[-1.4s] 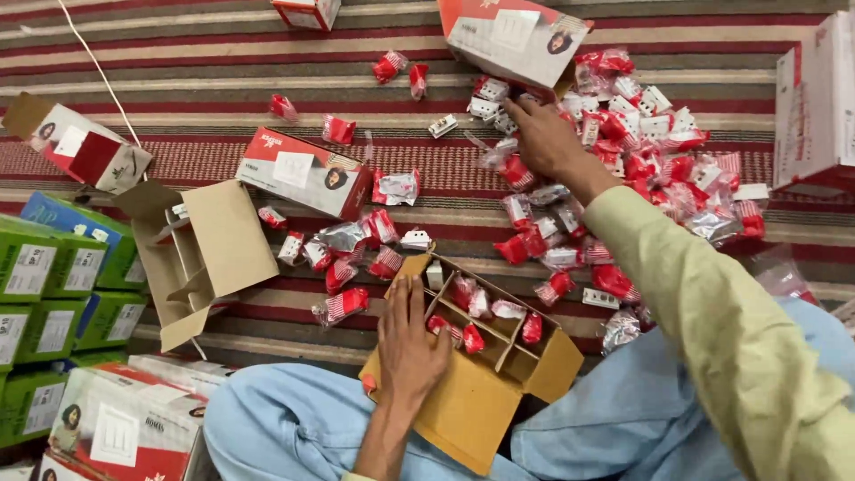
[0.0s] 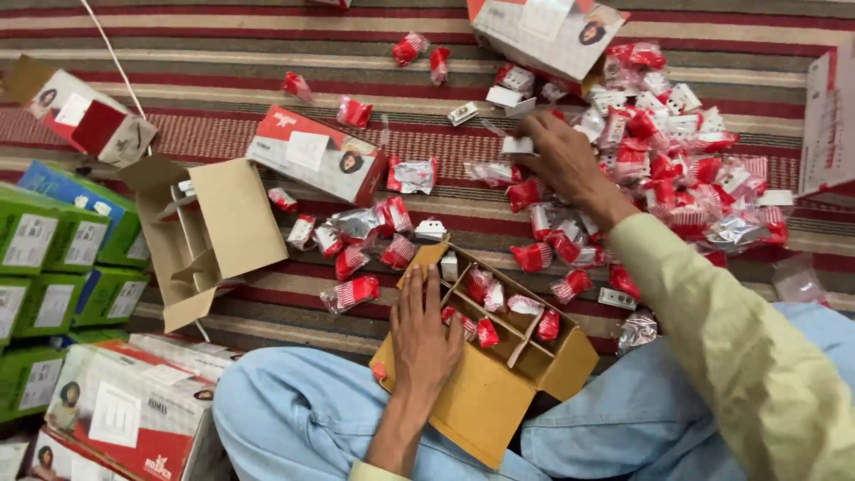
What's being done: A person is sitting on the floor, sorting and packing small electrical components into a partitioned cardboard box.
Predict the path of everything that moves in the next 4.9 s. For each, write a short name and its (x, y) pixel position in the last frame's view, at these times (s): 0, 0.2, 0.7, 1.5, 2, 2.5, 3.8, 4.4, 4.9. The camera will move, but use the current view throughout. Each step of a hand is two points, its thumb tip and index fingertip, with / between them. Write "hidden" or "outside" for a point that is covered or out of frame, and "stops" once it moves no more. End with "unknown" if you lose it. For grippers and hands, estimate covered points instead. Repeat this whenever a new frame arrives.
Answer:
white switch module: (517, 144) (522, 158) (534, 149) (521, 169) stops
red and white wrapped switch: (514, 79) (514, 79) (514, 79) (509, 76) (500, 233) (467, 320) hidden hidden hidden
red and white wrapped switch: hidden hidden hidden hidden hidden hidden hidden (648, 137) (504, 270)
left hand: (455, 317)/(434, 267) (455, 318)/(433, 268) (454, 314)/(431, 268) (453, 306)/(430, 263) (451, 305)/(434, 272) (456, 312)/(456, 320) (436, 327)/(434, 281) (437, 321)/(438, 280) (463, 319)/(451, 284)
right hand: (510, 160)/(516, 134) (516, 172)/(524, 133) (509, 173)/(506, 153) (501, 88)/(519, 72) (505, 255)/(503, 209) (479, 314)/(469, 302) (595, 250)/(586, 259) (637, 155)/(657, 128) (496, 298)/(494, 259)

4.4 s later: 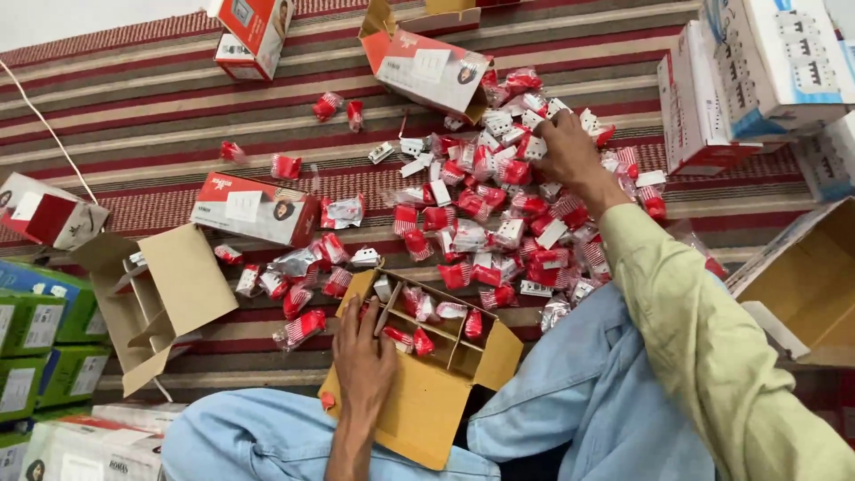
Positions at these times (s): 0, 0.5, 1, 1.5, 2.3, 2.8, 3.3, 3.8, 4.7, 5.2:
red and white wrapped switch: (533, 147) (421, 278) (390, 332) (400, 322) (412, 307) (418, 306) hidden hidden hidden hidden
red and white wrapped switch: hidden hidden hidden hidden hidden hidden (491, 193) (437, 354) hidden hidden
left hand: (381, 337)/(376, 300) (390, 327)/(380, 299) (394, 329)/(399, 328) (383, 331)/(396, 324) (415, 352)/(410, 346) (404, 339)/(408, 319) (407, 338)/(407, 321) (420, 349)/(408, 315) (430, 348)/(412, 319) (430, 350)/(412, 320)
right hand: (528, 163)/(539, 139) (418, 303)/(411, 270) (393, 328)/(390, 318) (401, 315)/(400, 308) (427, 330)/(431, 317) (437, 331)/(432, 315) (486, 205)/(495, 190) (445, 366)/(436, 345) (548, 168)/(540, 167) (467, 193)/(472, 148)

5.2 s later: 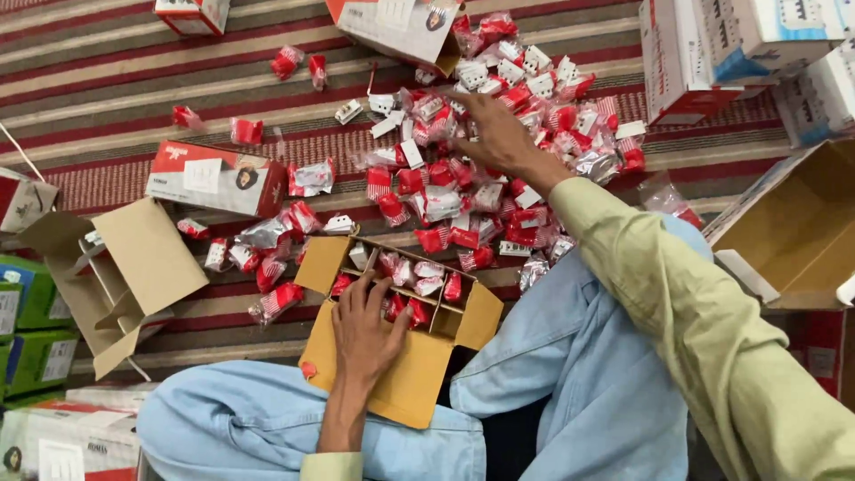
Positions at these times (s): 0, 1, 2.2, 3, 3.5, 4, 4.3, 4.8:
partitioned brown cardboard box: (398, 321) (387, 327) (387, 327) (388, 323) (394, 321) (373, 330) stops
red and white wrapped switch: hidden (379, 289) (387, 283) (442, 326) stops
white switch in clear wrapper: hidden hidden hidden hidden (591, 161) (437, 268) (410, 300) (399, 296)
left hand: (409, 311)/(390, 283) (360, 298)/(354, 270) (350, 295)/(359, 281) (394, 303)/(398, 292) (399, 301)/(403, 290) (377, 304)/(385, 275) (407, 319)/(400, 292) (396, 310)/(388, 289)
right hand: (441, 148)/(445, 98) (371, 295)/(371, 282) (392, 291)/(371, 275) (449, 347)/(429, 322) (584, 181)/(587, 155) (452, 277)/(434, 261) (425, 312)/(387, 266) (395, 304)/(389, 281)

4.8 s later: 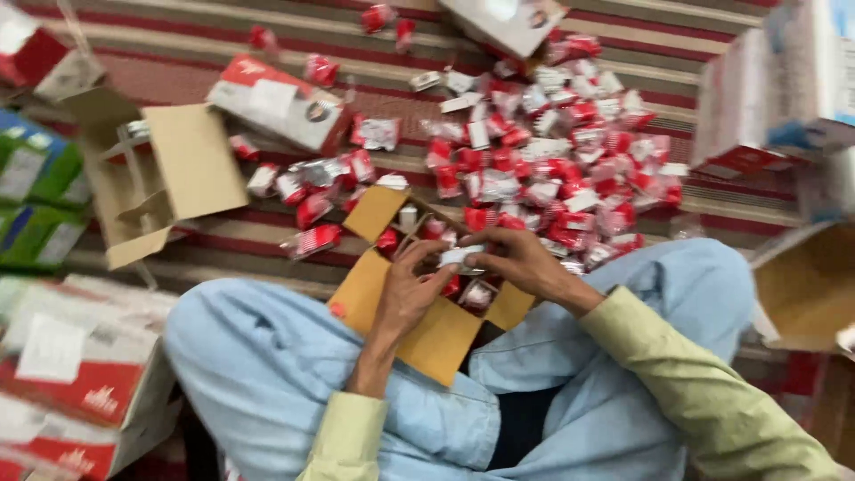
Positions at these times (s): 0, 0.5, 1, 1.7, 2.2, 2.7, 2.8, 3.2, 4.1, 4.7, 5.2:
white switch in clear wrapper: (461, 257) (456, 257) (597, 213) hidden hidden hidden hidden hidden hidden hidden hidden
red and white wrapped switch: hidden hidden hidden (607, 152) (478, 260) (473, 261) (488, 254) hidden hidden hidden hidden
left hand: (455, 269)/(451, 248) (456, 270)/(446, 241) (434, 252)/(430, 237) (432, 246)/(437, 238) (461, 260)/(462, 239) (464, 266)/(465, 256) (455, 260)/(453, 238) (430, 255)/(433, 241) (432, 260)/(435, 252) stops
right hand: (458, 262)/(454, 241) (470, 267)/(459, 244) (588, 217)/(588, 213) (614, 173)/(605, 125) (493, 264)/(485, 248) (471, 273)/(464, 254) (494, 263)/(484, 247) (639, 159)/(646, 130) (607, 120)/(615, 96) (584, 104)/(589, 83) (568, 106)/(596, 66)

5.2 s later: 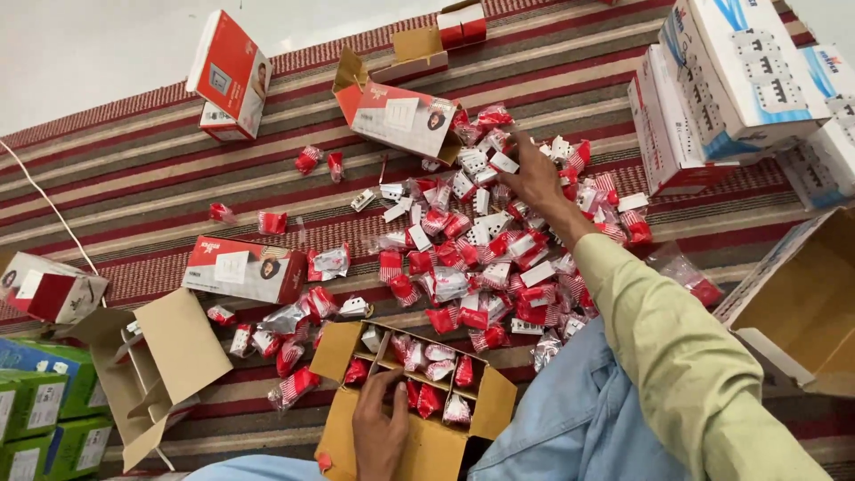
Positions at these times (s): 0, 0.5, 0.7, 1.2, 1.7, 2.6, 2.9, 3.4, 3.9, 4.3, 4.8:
white switch module: (504, 163) (467, 173) (425, 288) (396, 346) (394, 350) (399, 356) stops
white switch module: hidden hidden hidden hidden hidden hidden hidden (480, 173) (475, 203) hidden hidden
left hand: (401, 386)/(402, 373) (400, 389)/(402, 372) (406, 392)/(398, 369) (397, 390)/(389, 367) (397, 388)/(380, 353) (396, 389)/(394, 359) stops
right hand: (496, 179)/(507, 137) (461, 184)/(461, 158) (422, 310)/(411, 284) (397, 358)/(394, 340) (389, 370)/(393, 335) (517, 183)/(499, 158) (478, 176)/(482, 140) (472, 183)/(481, 162) (470, 221)/(478, 200) (487, 164)/(489, 132) (499, 146)/(508, 126)

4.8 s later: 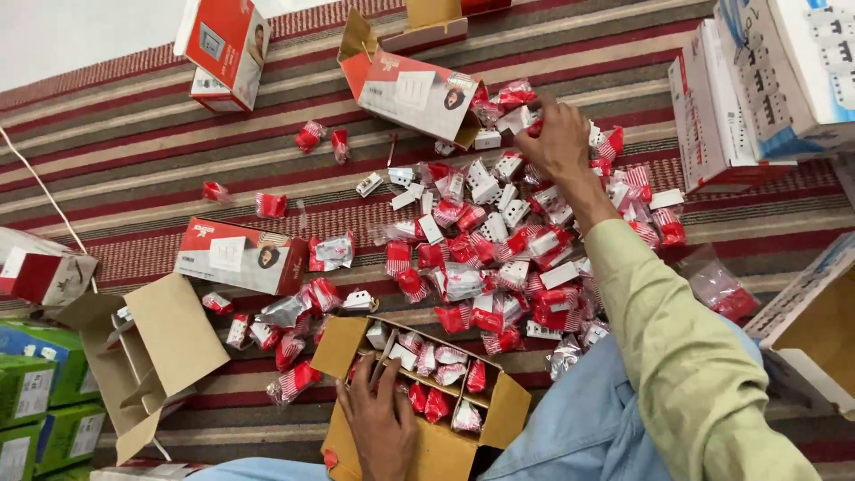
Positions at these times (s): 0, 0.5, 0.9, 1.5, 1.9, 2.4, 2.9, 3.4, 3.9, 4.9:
partitioned brown cardboard box: (425, 404) (423, 408) (422, 408) (418, 402) (413, 406) (395, 419) (395, 414) (403, 409) stops
white switch module: hidden hidden (500, 157) (413, 303) (353, 352) (376, 340) (359, 352) (371, 345) (380, 344) (385, 336)
left hand: (398, 395)/(398, 361) (394, 393)/(396, 365) (397, 393)/(385, 357) (406, 396)/(398, 360) (399, 399)/(392, 369) (370, 396)/(349, 367) (356, 395)/(326, 376) (375, 392)/(362, 361) (372, 379)/(355, 356) (364, 366)/(359, 358)
right hand: (522, 131)/(533, 107) (481, 158)/(473, 134) (496, 167)/(492, 136) (414, 316)/(419, 301) (352, 381)/(345, 343) (376, 349)/(375, 316) (352, 372)/(362, 344) (383, 347)/(383, 336) (383, 350)/(372, 333) (398, 334)/(385, 320)

